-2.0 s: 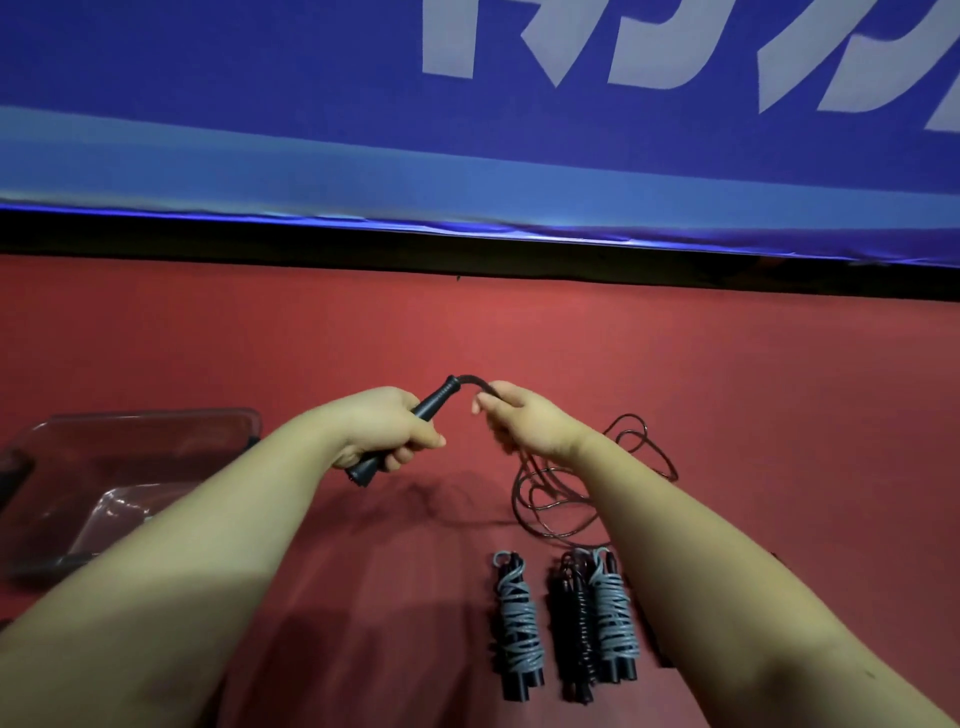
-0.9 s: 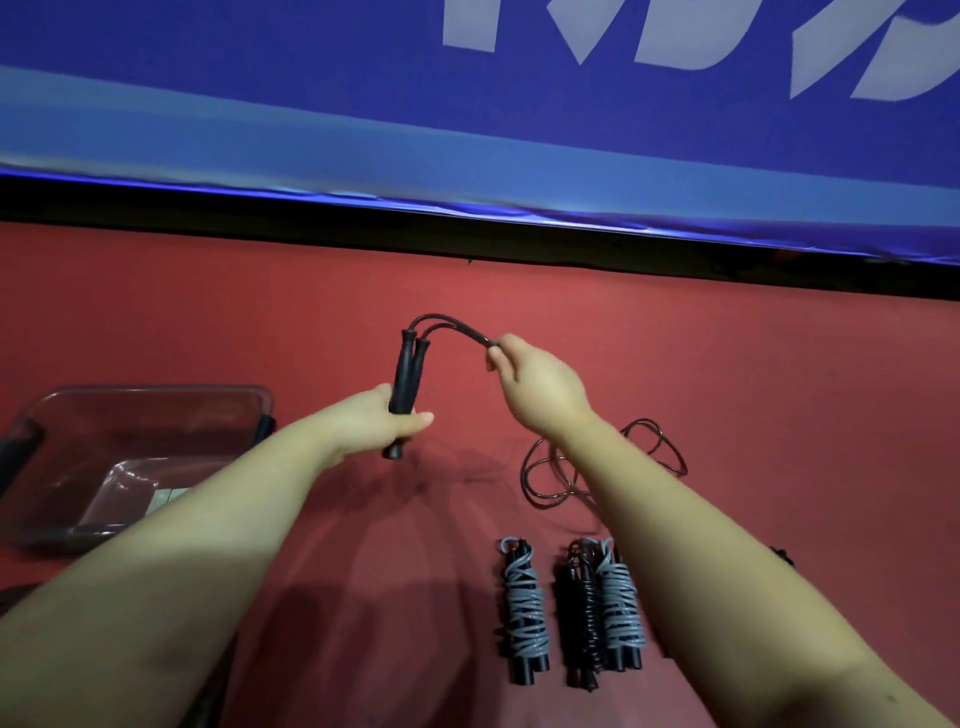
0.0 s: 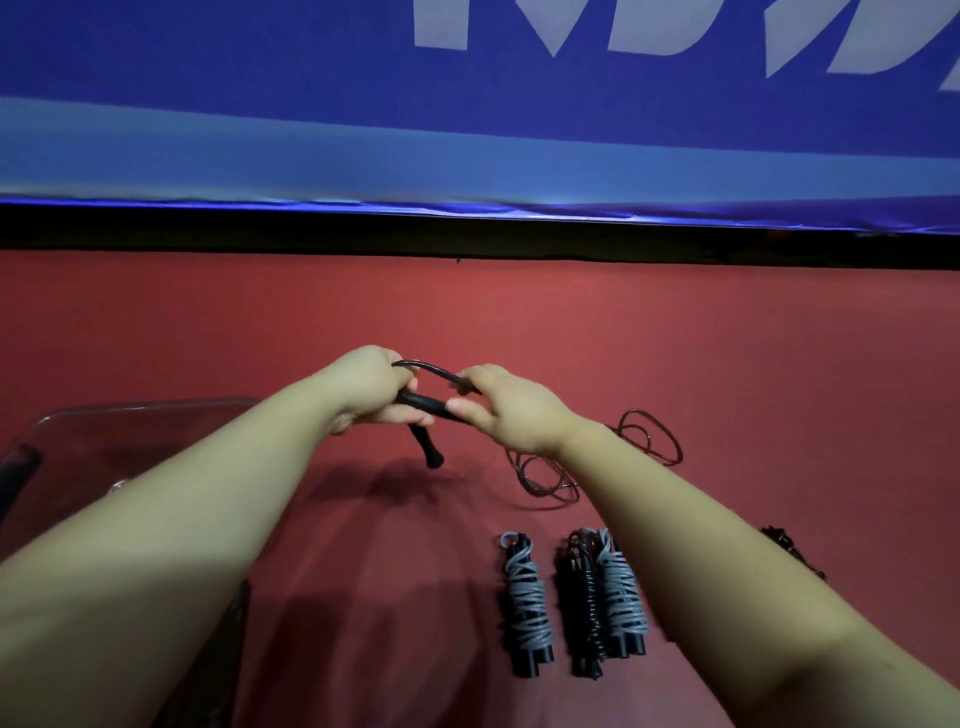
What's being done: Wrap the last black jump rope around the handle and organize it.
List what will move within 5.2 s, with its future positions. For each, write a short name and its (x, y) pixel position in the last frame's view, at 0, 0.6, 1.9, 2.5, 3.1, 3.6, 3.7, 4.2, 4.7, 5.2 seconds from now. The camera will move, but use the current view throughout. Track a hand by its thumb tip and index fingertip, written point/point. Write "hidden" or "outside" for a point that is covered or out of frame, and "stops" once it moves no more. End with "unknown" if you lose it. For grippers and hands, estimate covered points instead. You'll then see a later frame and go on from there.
black jump rope: (426, 405) (451, 400) (424, 423) (437, 433) (396, 418) (393, 413) (379, 398) (387, 407) (397, 426) (394, 426)
left hand: (407, 374)/(416, 384) (430, 412)/(455, 377) (389, 418)/(394, 407) (426, 443)/(419, 412) (402, 427)/(388, 405) (415, 434)/(412, 418) (408, 402)/(416, 396) (414, 419)/(429, 414) (428, 421)/(441, 420) (428, 435)/(432, 425)
right hand: (447, 404)/(454, 377) (466, 415)/(469, 402) (438, 453)/(433, 388) (448, 447)/(462, 423) (449, 383)/(427, 381) (447, 361)/(438, 388) (450, 366)/(444, 393) (460, 352)/(459, 384) (457, 360)/(430, 363) (421, 352)/(401, 363)

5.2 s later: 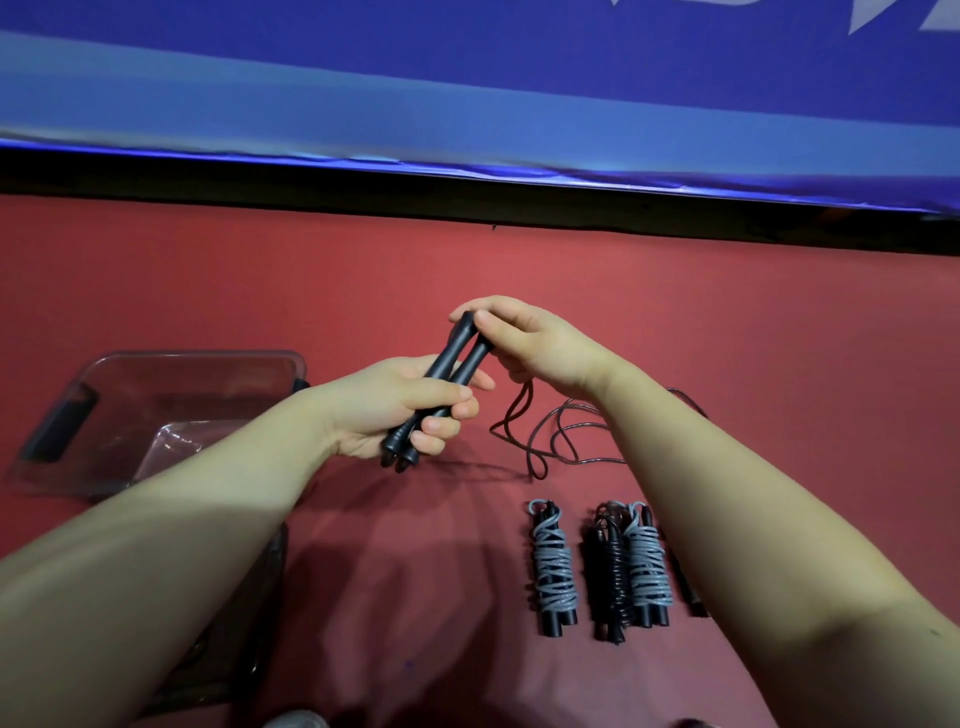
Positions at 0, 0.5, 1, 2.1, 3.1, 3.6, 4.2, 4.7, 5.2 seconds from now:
black jump rope: (441, 384) (455, 370) (428, 335) (471, 371) (457, 418) (493, 405) (398, 346) (474, 419) (436, 337)
left hand: (476, 395)/(478, 386) (487, 377)/(488, 371) (453, 332)/(467, 331) (501, 401)/(499, 408) (465, 443)/(443, 441) (514, 436)/(507, 446) (411, 364)/(394, 371) (487, 451)/(457, 453) (466, 360)/(435, 365)
right hand: (472, 311)/(450, 321) (488, 311)/(479, 329) (511, 335)/(506, 366) (495, 360)/(487, 382) (446, 337)/(443, 323) (492, 373)/(523, 392) (474, 361)/(488, 350) (463, 355)/(476, 355) (486, 301)/(462, 329)

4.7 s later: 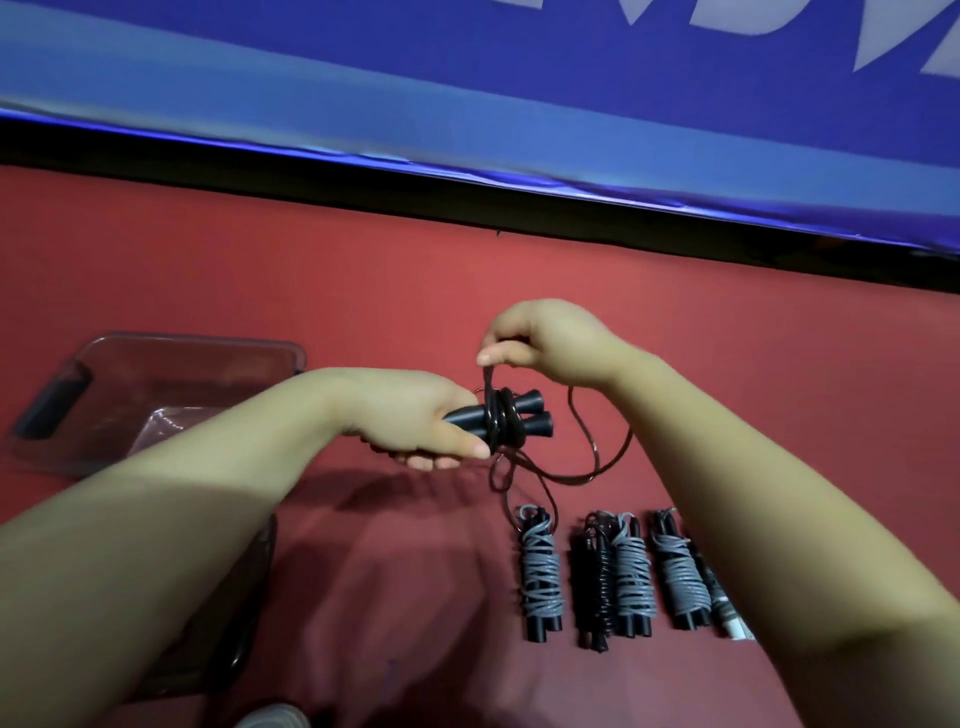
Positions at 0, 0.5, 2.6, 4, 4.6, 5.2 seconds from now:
black jump rope: (477, 420) (445, 337) (510, 369) (494, 441) (472, 317) (422, 371)
left hand: (489, 453)/(459, 453) (473, 362)/(442, 364) (508, 399)/(489, 406) (480, 463)/(463, 458) (465, 340)/(462, 354) (411, 390)/(389, 373)
right hand: (470, 356)/(481, 358) (496, 306)/(470, 331) (531, 341)/(540, 336) (461, 350)/(461, 331) (520, 369)/(533, 386) (469, 339)/(473, 329)

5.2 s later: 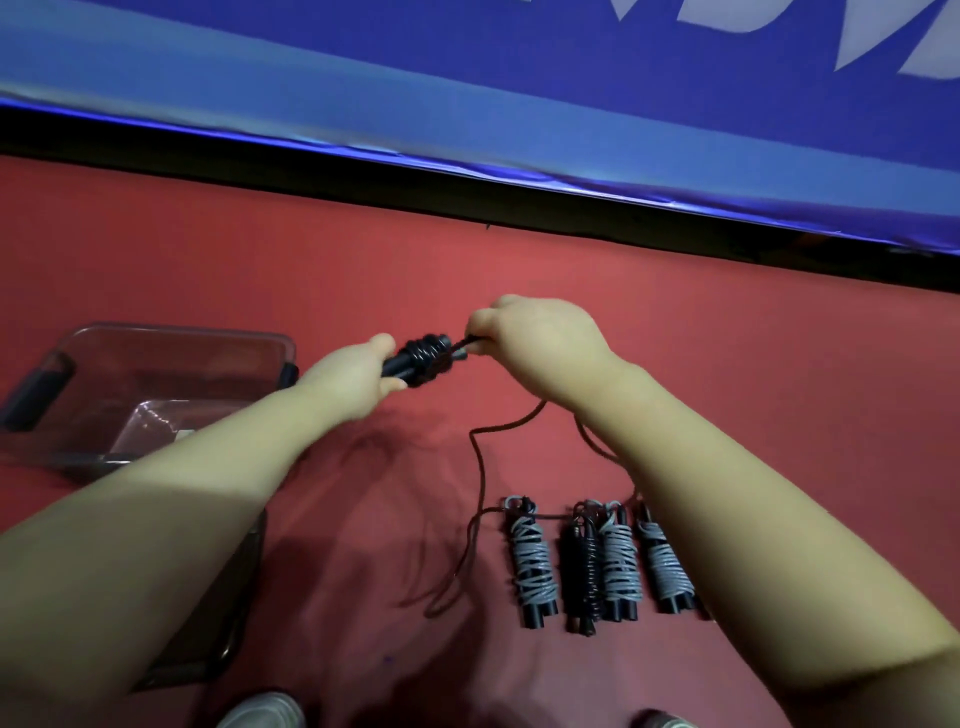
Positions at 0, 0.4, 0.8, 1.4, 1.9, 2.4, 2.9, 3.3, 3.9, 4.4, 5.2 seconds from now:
black jump rope: (413, 362) (494, 433) (467, 393) (472, 285) (370, 282) (425, 357) (491, 378) (461, 297) (419, 356) (498, 420) (402, 343)
left hand: (402, 381)/(380, 363) (471, 448)/(453, 422) (445, 405)/(437, 387) (457, 313)/(446, 312) (368, 299)/(352, 296) (403, 358)/(402, 353) (445, 367)/(447, 360) (418, 296)/(413, 289) (394, 337)/(395, 334) (462, 382)/(458, 374) (372, 322)/(364, 314)
right hand: (460, 329)/(463, 320) (492, 315)/(505, 303) (527, 334)/(547, 331) (483, 368)/(480, 364) (426, 378)/(428, 368) (460, 318)/(477, 316) (488, 360)/(477, 364) (434, 402)/(427, 404) (433, 330)/(431, 320) (477, 349)/(475, 347) (405, 383)/(409, 373)

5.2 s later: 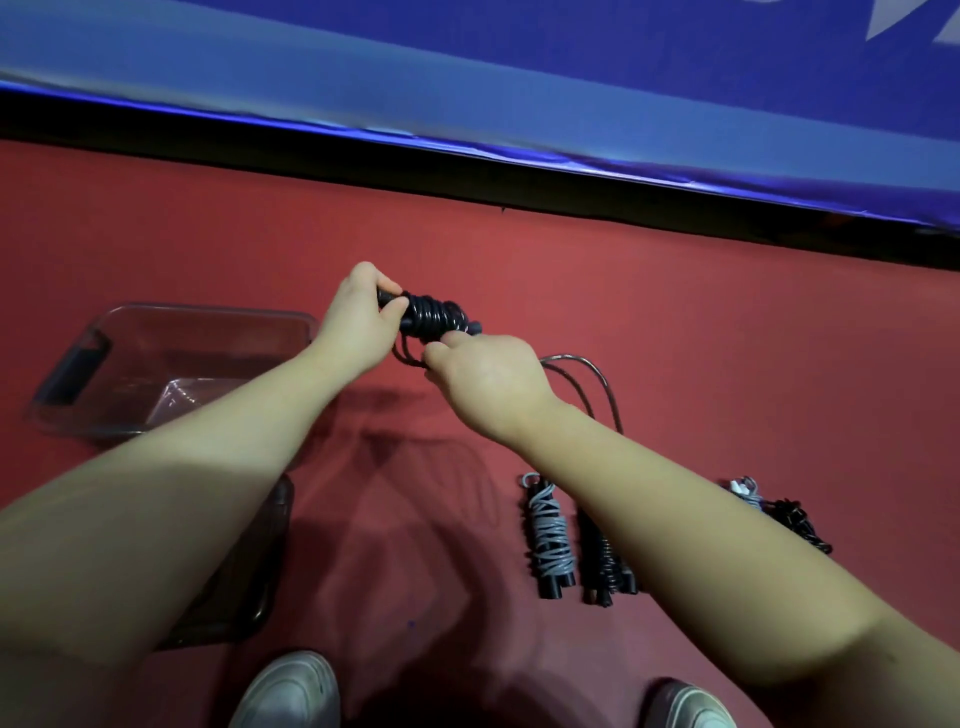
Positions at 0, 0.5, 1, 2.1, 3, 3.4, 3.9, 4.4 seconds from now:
black jump rope: (426, 317) (488, 362) (498, 263) (524, 387) (451, 298) (462, 307) (444, 282) (430, 263)
left hand: (396, 297)/(388, 290) (448, 313)/(451, 312) (445, 244)/(436, 246) (495, 321)/(493, 321) (459, 285)/(452, 279) (438, 285)/(421, 234) (450, 332)/(444, 265) (435, 317)/(443, 257)
right hand: (430, 355)/(433, 346) (478, 301)/(489, 289) (456, 363)/(458, 361) (530, 301)/(512, 343) (465, 326)/(466, 320) (472, 296)/(469, 326) (470, 262)/(471, 301) (535, 234)/(521, 226)

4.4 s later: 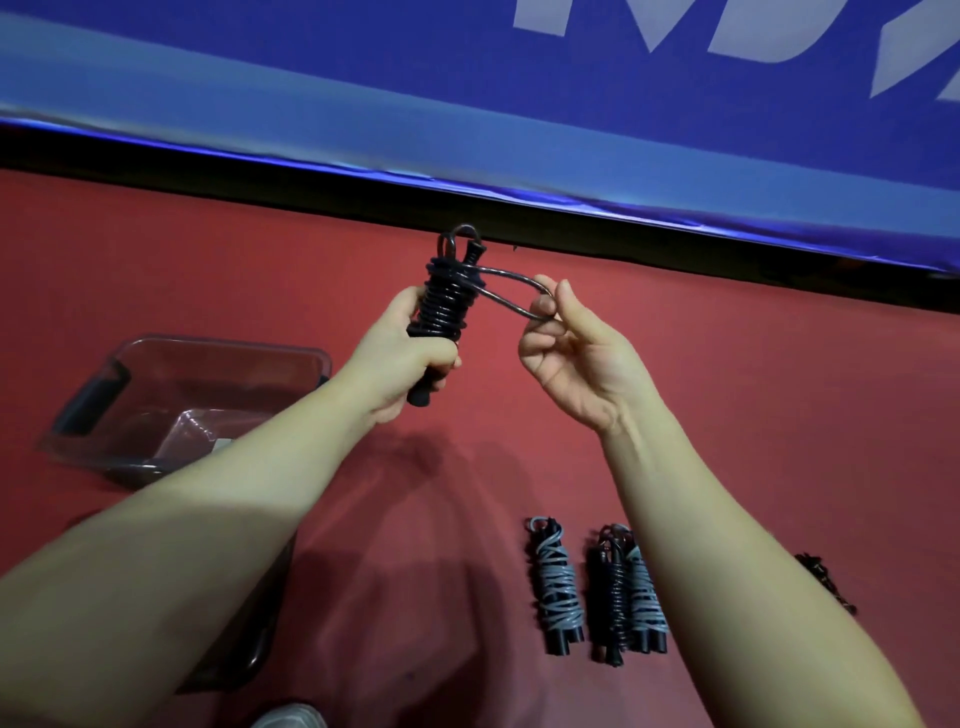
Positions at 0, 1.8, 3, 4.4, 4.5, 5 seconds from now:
black jump rope: (444, 312) (478, 360) (489, 374) (514, 349) (518, 345) (505, 341)
left hand: (447, 364)/(457, 305) (455, 414)/(489, 352) (451, 432)/(498, 389) (463, 386)/(497, 365) (462, 402)/(500, 377) (465, 388)/(491, 358)
right hand: (548, 287)/(535, 280) (515, 329)/(517, 324) (532, 337)/(527, 326) (557, 329)/(573, 316) (577, 311)/(579, 305) (539, 306)/(530, 300)

